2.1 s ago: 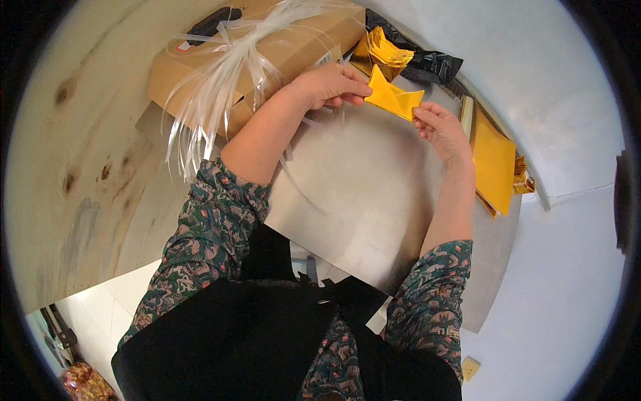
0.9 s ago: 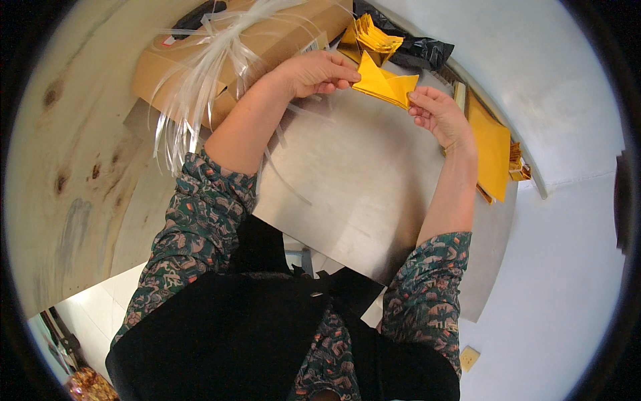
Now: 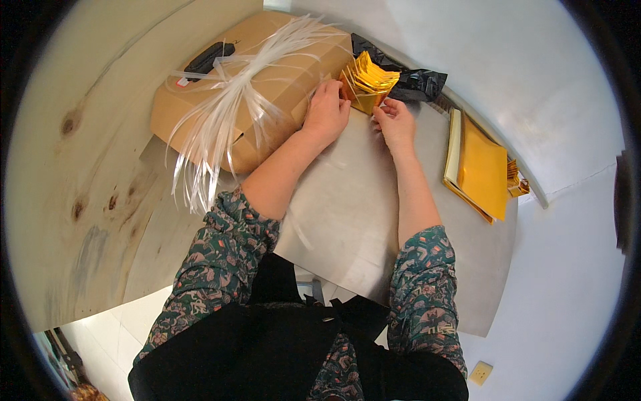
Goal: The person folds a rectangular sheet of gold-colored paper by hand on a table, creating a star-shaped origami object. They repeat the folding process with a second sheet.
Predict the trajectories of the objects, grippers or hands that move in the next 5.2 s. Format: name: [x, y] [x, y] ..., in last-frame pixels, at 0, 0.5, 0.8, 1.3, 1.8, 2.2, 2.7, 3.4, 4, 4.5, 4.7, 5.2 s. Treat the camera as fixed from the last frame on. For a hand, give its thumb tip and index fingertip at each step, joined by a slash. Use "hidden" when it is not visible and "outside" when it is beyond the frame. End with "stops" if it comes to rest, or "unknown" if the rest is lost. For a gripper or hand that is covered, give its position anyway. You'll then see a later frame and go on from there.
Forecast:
gold foil sheet with cream back: [483, 168] [483, 168] [483, 168] [483, 168] [483, 168] [483, 168] [483, 166] [490, 177] [409, 245] [403, 275] [406, 279] [413, 256]
left hand: [345, 101]/[338, 84] [350, 101]/[344, 86] [354, 104]/[351, 90] [356, 104]/[357, 95] [391, 131]/[393, 123] [347, 263]/[359, 251] [317, 312]/[327, 302] [330, 312]/[341, 303] [355, 310]/[387, 281] [329, 271]/[364, 257] [341, 269]/[361, 258] [372, 210]/[362, 206]
right hand: [374, 107]/[379, 103] [374, 110]/[382, 105] [373, 104]/[381, 105] [373, 109]/[383, 109] [448, 183]/[461, 168] [452, 182]/[470, 169] [453, 172]/[460, 166] [478, 183]/[480, 178] [464, 236]/[460, 231] [398, 321]/[419, 281] [395, 328]/[414, 284] [441, 266]/[440, 267]

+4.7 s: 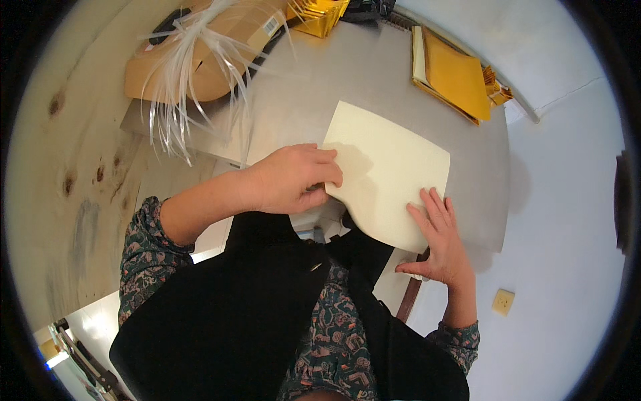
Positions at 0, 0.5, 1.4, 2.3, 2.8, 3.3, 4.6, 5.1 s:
gold foil sheet with cream back: [386, 175] [389, 150] [375, 128] [369, 139] [367, 138] [366, 135] [400, 170] [403, 179]
left hand: [319, 192]/[339, 176] [341, 122]/[332, 124] [333, 126]/[325, 111] [334, 126]/[338, 104] [332, 121]/[336, 96] [330, 118]/[335, 92] [326, 160]/[334, 137] [322, 166]/[329, 144]
right hand: [399, 265]/[410, 207] [438, 185]/[438, 188] [443, 188]/[457, 170] [450, 196]/[452, 189] [453, 195]/[456, 187] [456, 191]/[457, 183] [440, 217]/[445, 206] [442, 218]/[445, 207]

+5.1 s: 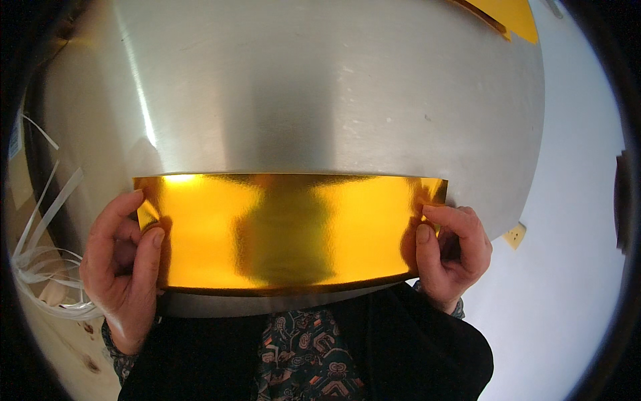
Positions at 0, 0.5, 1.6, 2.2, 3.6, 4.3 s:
gold foil sheet with cream back: [290, 233] [284, 232] [278, 242] [274, 242] [302, 203] [282, 200]
left hand: [147, 230]/[129, 188] [139, 228]/[122, 188] [132, 230]/[113, 190] [125, 229]/[107, 188] [192, 207]/[210, 169] [231, 210]/[204, 139]
right hand: [421, 223]/[428, 207] [416, 235]/[420, 214] [410, 241]/[414, 228] [412, 244]/[416, 229] [425, 195]/[428, 192] [436, 234]/[450, 208]

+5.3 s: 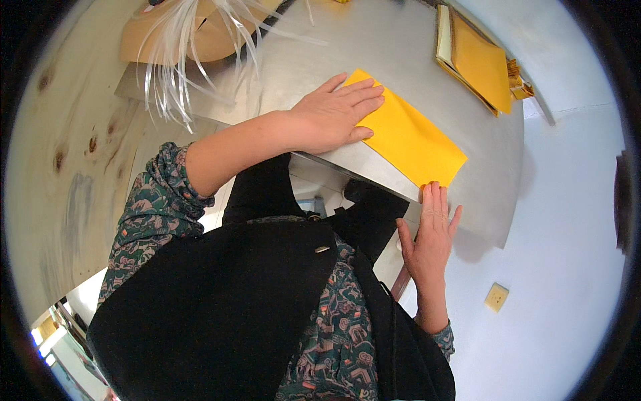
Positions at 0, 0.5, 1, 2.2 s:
gold foil sheet with cream back: [403, 134] [396, 122] [403, 136] [410, 134]
left hand: [366, 132]/[377, 96] [366, 130]/[378, 96] [339, 125]/[377, 100] [327, 122]/[376, 112]
right hand: [399, 222]/[426, 185] [382, 172]/[398, 143] [366, 176]/[377, 139] [346, 127]/[366, 132]

